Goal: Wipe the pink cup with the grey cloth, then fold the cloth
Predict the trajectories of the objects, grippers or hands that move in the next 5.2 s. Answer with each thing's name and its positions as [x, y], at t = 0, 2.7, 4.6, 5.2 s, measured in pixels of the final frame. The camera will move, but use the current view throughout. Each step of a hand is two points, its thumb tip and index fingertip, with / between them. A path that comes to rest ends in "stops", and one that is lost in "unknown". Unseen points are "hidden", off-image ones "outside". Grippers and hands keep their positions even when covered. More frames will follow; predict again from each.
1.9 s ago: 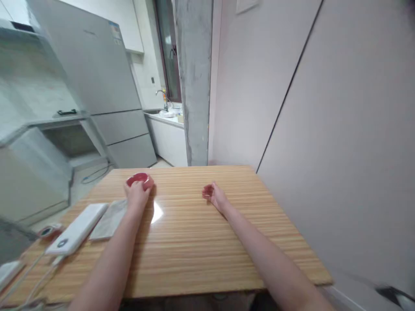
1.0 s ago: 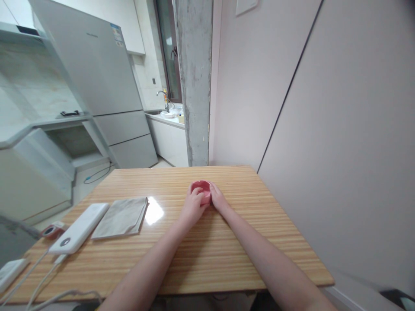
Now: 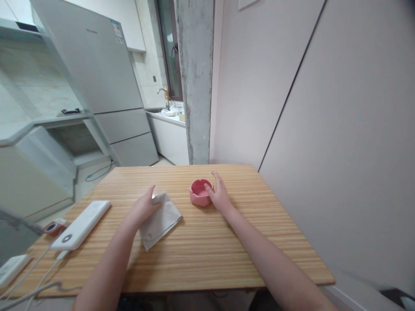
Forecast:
pink cup: [202, 192] [195, 180] hidden [195, 184]
grey cloth: [160, 219] [202, 188] [199, 190] [200, 193]
left hand: [161, 203]/[155, 184] [196, 183]/[191, 180] unknown
right hand: [205, 185]/[210, 173] [200, 194]/[195, 193] [201, 198]/[196, 195] [202, 199]/[198, 198]

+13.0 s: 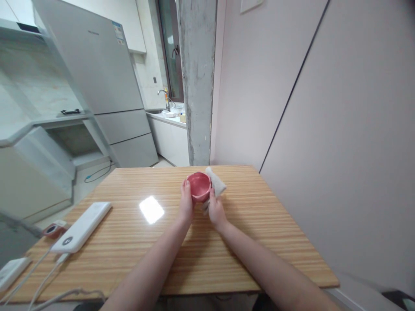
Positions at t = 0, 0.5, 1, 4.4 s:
pink cup: [198, 187] [199, 186] [198, 185] [208, 179]
grey cloth: [215, 186] [215, 185] [213, 184] [199, 214]
right hand: [214, 185]/[205, 187] [214, 184]/[204, 192] [214, 186]/[203, 191] [205, 191]/[212, 184]

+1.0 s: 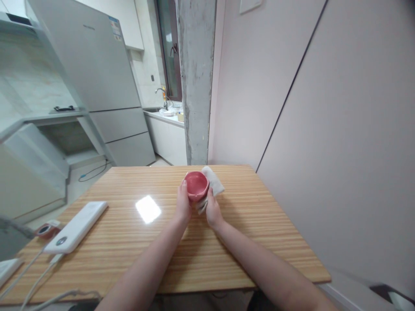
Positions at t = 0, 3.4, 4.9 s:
pink cup: [196, 186] [206, 179] [246, 178]
grey cloth: [211, 185] [197, 214] [193, 198]
left hand: [188, 179]/[192, 179] [197, 182]/[196, 177] [162, 190]/[159, 191]
right hand: [212, 186]/[201, 191] [203, 192]/[210, 185] [220, 188]/[223, 180]

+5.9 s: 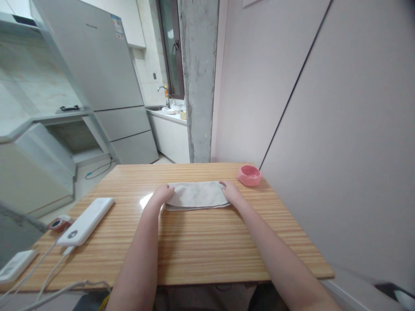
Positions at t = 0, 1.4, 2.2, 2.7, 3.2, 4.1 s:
grey cloth: [196, 195] [195, 189] [201, 197] [261, 211] stops
left hand: [172, 188]/[172, 192] [188, 178]/[186, 172] [190, 179]/[193, 185] [200, 183]/[198, 195] [200, 194]/[203, 195] [204, 187]/[201, 199]
right hand: [223, 189]/[217, 183] [205, 197]/[205, 188] [202, 193]/[207, 198] [257, 208]/[259, 202] [193, 190]/[190, 186] [244, 178]/[248, 176]

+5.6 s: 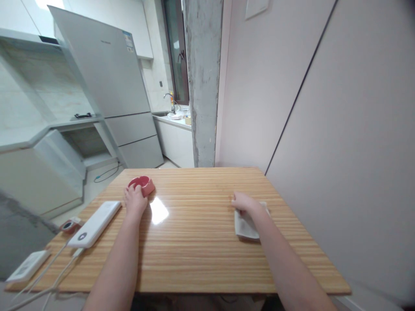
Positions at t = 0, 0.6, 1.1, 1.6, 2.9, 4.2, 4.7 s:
pink cup: [141, 187] [141, 187] [141, 187] [141, 187] [159, 178] [207, 193] [207, 193]
grey cloth: [250, 222] [204, 220] [124, 225] [124, 226] [124, 226] [130, 226] [186, 226]
left hand: [146, 195]/[142, 188] [209, 237]/[213, 219] [138, 225]/[136, 223] [212, 198]/[214, 197] [169, 183]/[166, 182] [123, 212]/[125, 208] [187, 210]/[185, 210]
right hand: [228, 206]/[227, 205] [212, 190]/[211, 190] [211, 193]/[209, 193] [209, 190]/[206, 187] [213, 187]/[209, 189] [218, 185]/[212, 185] [197, 210]/[199, 186]

